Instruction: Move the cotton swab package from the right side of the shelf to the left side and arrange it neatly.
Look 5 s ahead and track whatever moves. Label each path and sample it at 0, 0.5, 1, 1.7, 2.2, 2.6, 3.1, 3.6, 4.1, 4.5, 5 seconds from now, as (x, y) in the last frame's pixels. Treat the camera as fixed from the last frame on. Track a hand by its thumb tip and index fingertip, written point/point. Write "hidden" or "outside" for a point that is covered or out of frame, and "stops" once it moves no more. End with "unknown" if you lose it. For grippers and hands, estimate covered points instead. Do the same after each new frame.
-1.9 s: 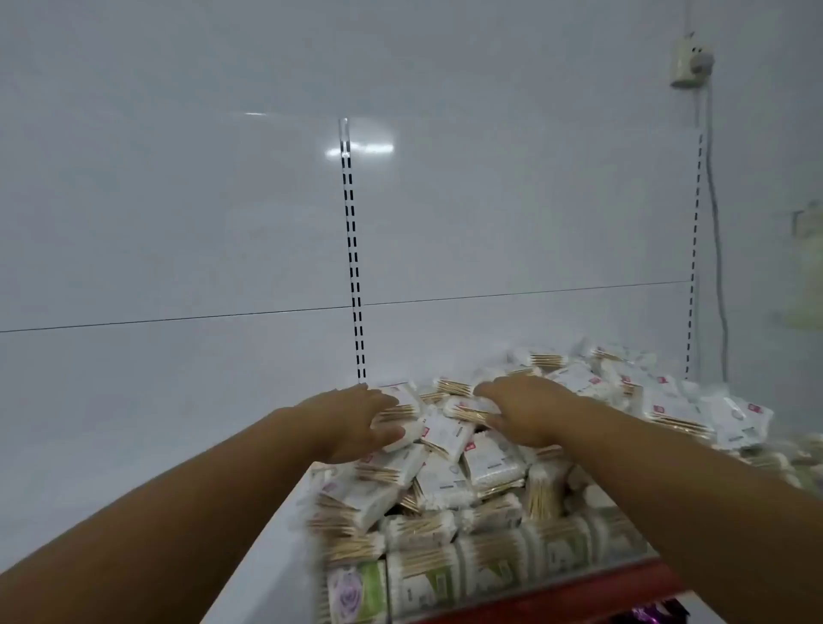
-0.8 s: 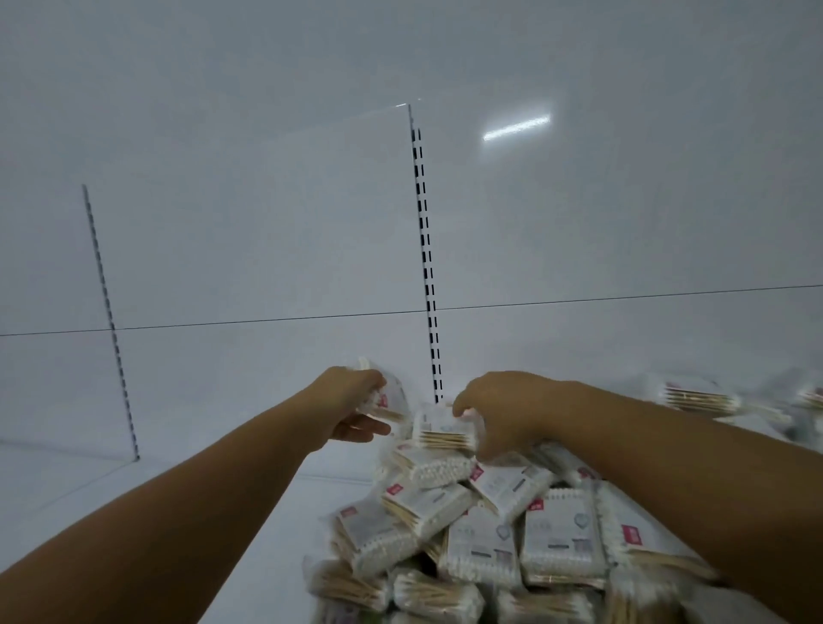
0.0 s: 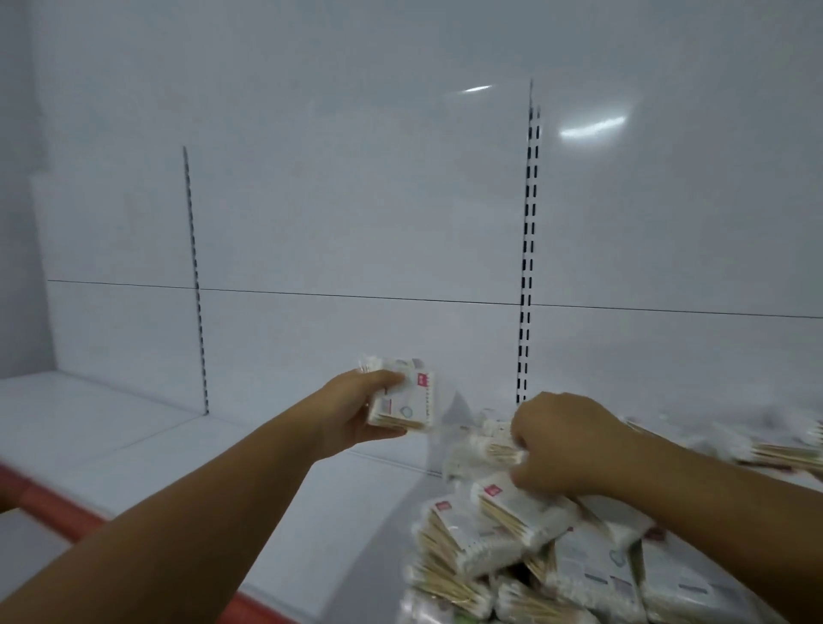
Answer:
white cotton swab pack: (499, 441) (148, 377) (12, 392) outside (12, 364) (33, 351) (19, 347) stops
white cotton swab pack: (403, 396) (128, 408) outside outside outside outside (11, 354) (70, 362) (22, 358) (62, 364) hidden
white cotton swab pack: (373, 369) hidden hidden outside outside outside outside (11, 343) (5, 338) (59, 362) (56, 362)
left hand: (402, 383)/(409, 383) (119, 359)/(172, 374) outside/(28, 399) outside outside outside outside/(18, 346) (16, 350)/(35, 344) (31, 347)/(26, 340) (58, 362)/(74, 346) (58, 355)/(67, 346)
right hand: (515, 464)/(543, 457) (120, 405)/(134, 365) (21, 415)/(23, 373) outside (23, 381)/(36, 373) (50, 361)/(59, 360) (61, 360)/(57, 368) (67, 357)/(79, 347) (21, 346)/(38, 330) (79, 373)/(87, 368) (74, 373)/(102, 362)

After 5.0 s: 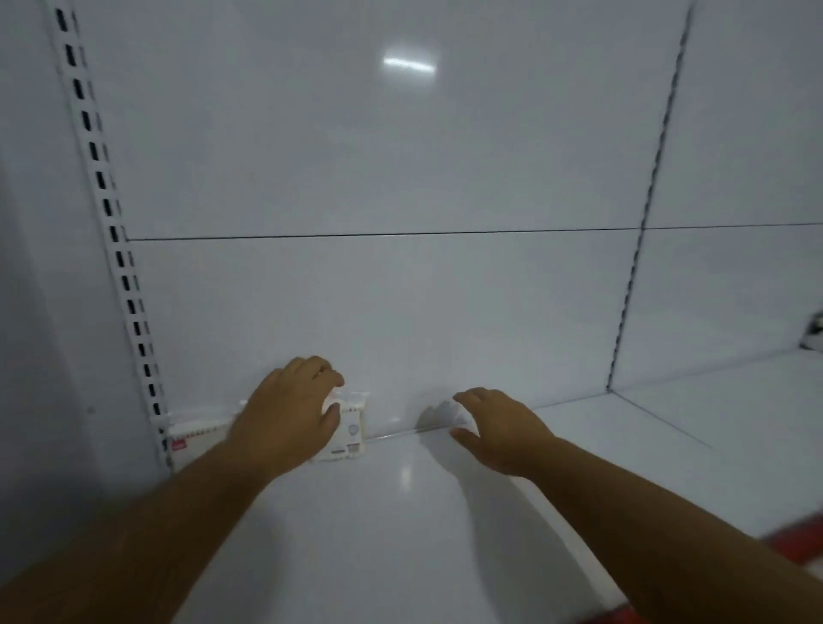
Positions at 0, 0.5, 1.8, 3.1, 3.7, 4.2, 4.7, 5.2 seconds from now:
left hand: (329, 414)/(334, 388) outside outside outside outside outside outside outside
right hand: (448, 421)/(452, 385) outside outside outside outside outside outside outside

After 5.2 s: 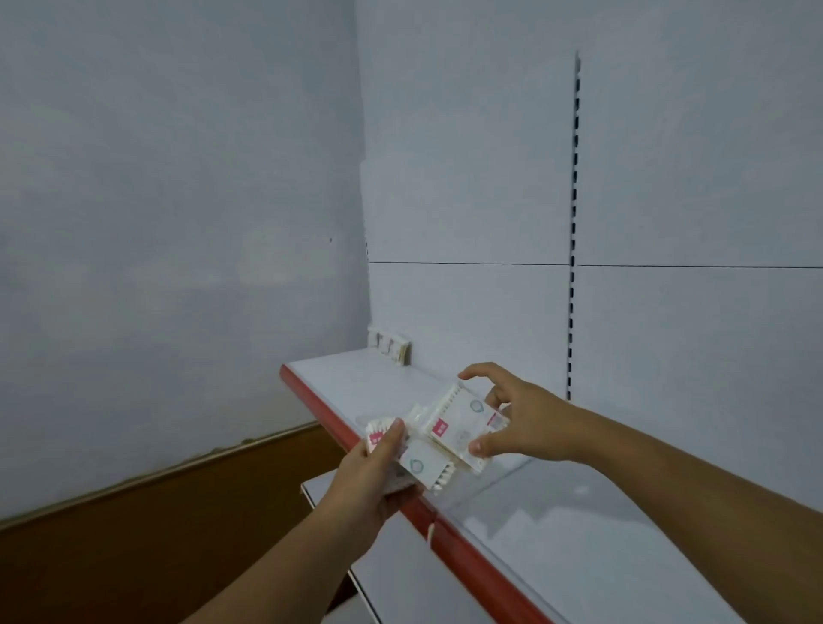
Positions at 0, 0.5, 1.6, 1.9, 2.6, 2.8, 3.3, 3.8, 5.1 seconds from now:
white cotton swab pack: (467, 425) (392, 368) (414, 358) stops
white cotton swab pack: (427, 459) (328, 384) (380, 349) (379, 352) (375, 336) (372, 340) (366, 339) hidden hidden
white cotton swab pack: (383, 440) (302, 382) (367, 359) (370, 352) (362, 336) (363, 339) (365, 342) hidden hidden
left hand: (404, 424)/(414, 431) (307, 367)/(325, 374) (372, 338)/(384, 350) (373, 341)/(390, 350) (357, 340)/(360, 333) (360, 346)/(362, 336) (362, 339)/(360, 329) (440, 359)/(472, 344) unknown
right hand: (466, 450)/(457, 376) (375, 379)/(387, 361) (415, 348)/(419, 366) (382, 351)/(395, 357) (383, 332)/(386, 324) (377, 334)/(383, 327) (371, 333)/(382, 326) (436, 388)/(467, 362) unknown

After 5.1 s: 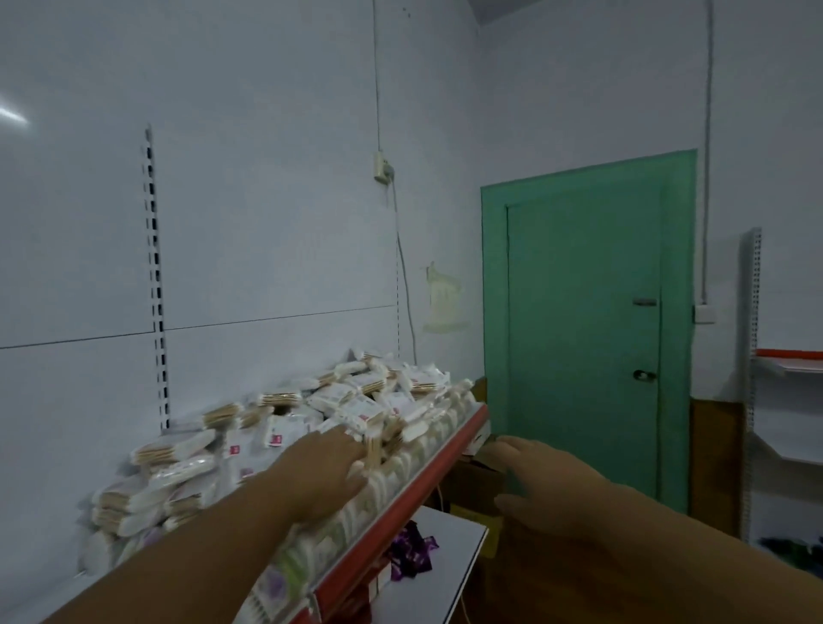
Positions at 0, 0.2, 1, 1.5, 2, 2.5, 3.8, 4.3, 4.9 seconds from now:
white cotton swab pack: hidden hidden hidden hidden (374, 349) (355, 343) hidden hidden hidden
white cotton swab pack: hidden hidden hidden (386, 342) (335, 350) (277, 407) hidden hidden hidden
white cotton swab pack: hidden hidden (403, 342) (355, 332) (354, 352) hidden hidden hidden hidden
left hand: (373, 465)/(369, 446) (383, 433)/(377, 411) (396, 334)/(395, 350) (343, 335)/(339, 324) (353, 342)/(336, 340) (284, 376)/(277, 390) unknown
right hand: (488, 497)/(468, 442) (484, 427)/(467, 401) (406, 354)/(402, 342) (394, 342)/(387, 337) (372, 360)/(360, 348) (345, 377)/(307, 320) unknown

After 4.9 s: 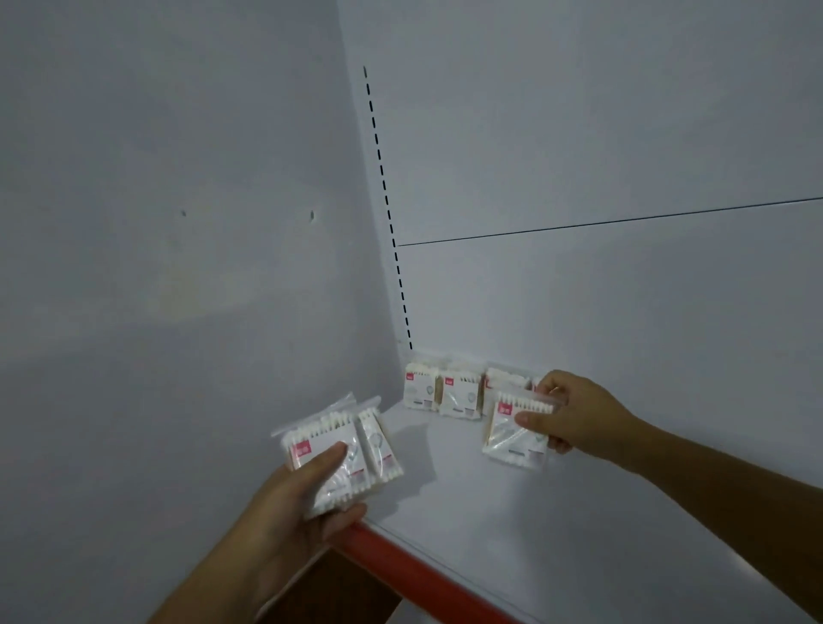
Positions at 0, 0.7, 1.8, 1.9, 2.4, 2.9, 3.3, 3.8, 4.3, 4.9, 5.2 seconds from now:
white cotton swab pack: (518, 428) (455, 398) stops
white cotton swab pack: (327, 461) (383, 375) (421, 395) stops
white cotton swab pack: (377, 444) (416, 381) (512, 377) (513, 403) (506, 400) stops
left hand: (350, 467)/(358, 451) (394, 379)/(398, 374) (462, 398)/(479, 358) (460, 394)/(477, 358) (535, 367)/(556, 334) unknown
right hand: (514, 420)/(534, 404) (450, 392)/(472, 379) (514, 370)/(522, 355) (511, 396)/(520, 380) (627, 397)/(640, 363) unknown

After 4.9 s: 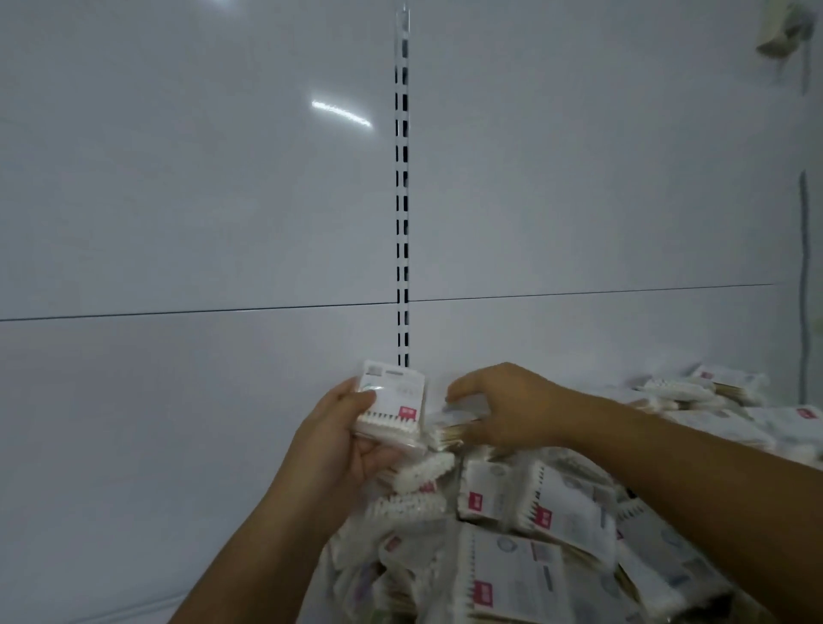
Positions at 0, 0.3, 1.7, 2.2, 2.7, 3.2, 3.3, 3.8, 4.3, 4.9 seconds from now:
white cotton swab pack: (457, 425) (438, 361) hidden hidden hidden hidden hidden hidden hidden hidden
left hand: (372, 394)/(382, 377) (361, 365)/(371, 359) unknown
right hand: (459, 425)/(442, 393) (449, 373)/(443, 345) unknown

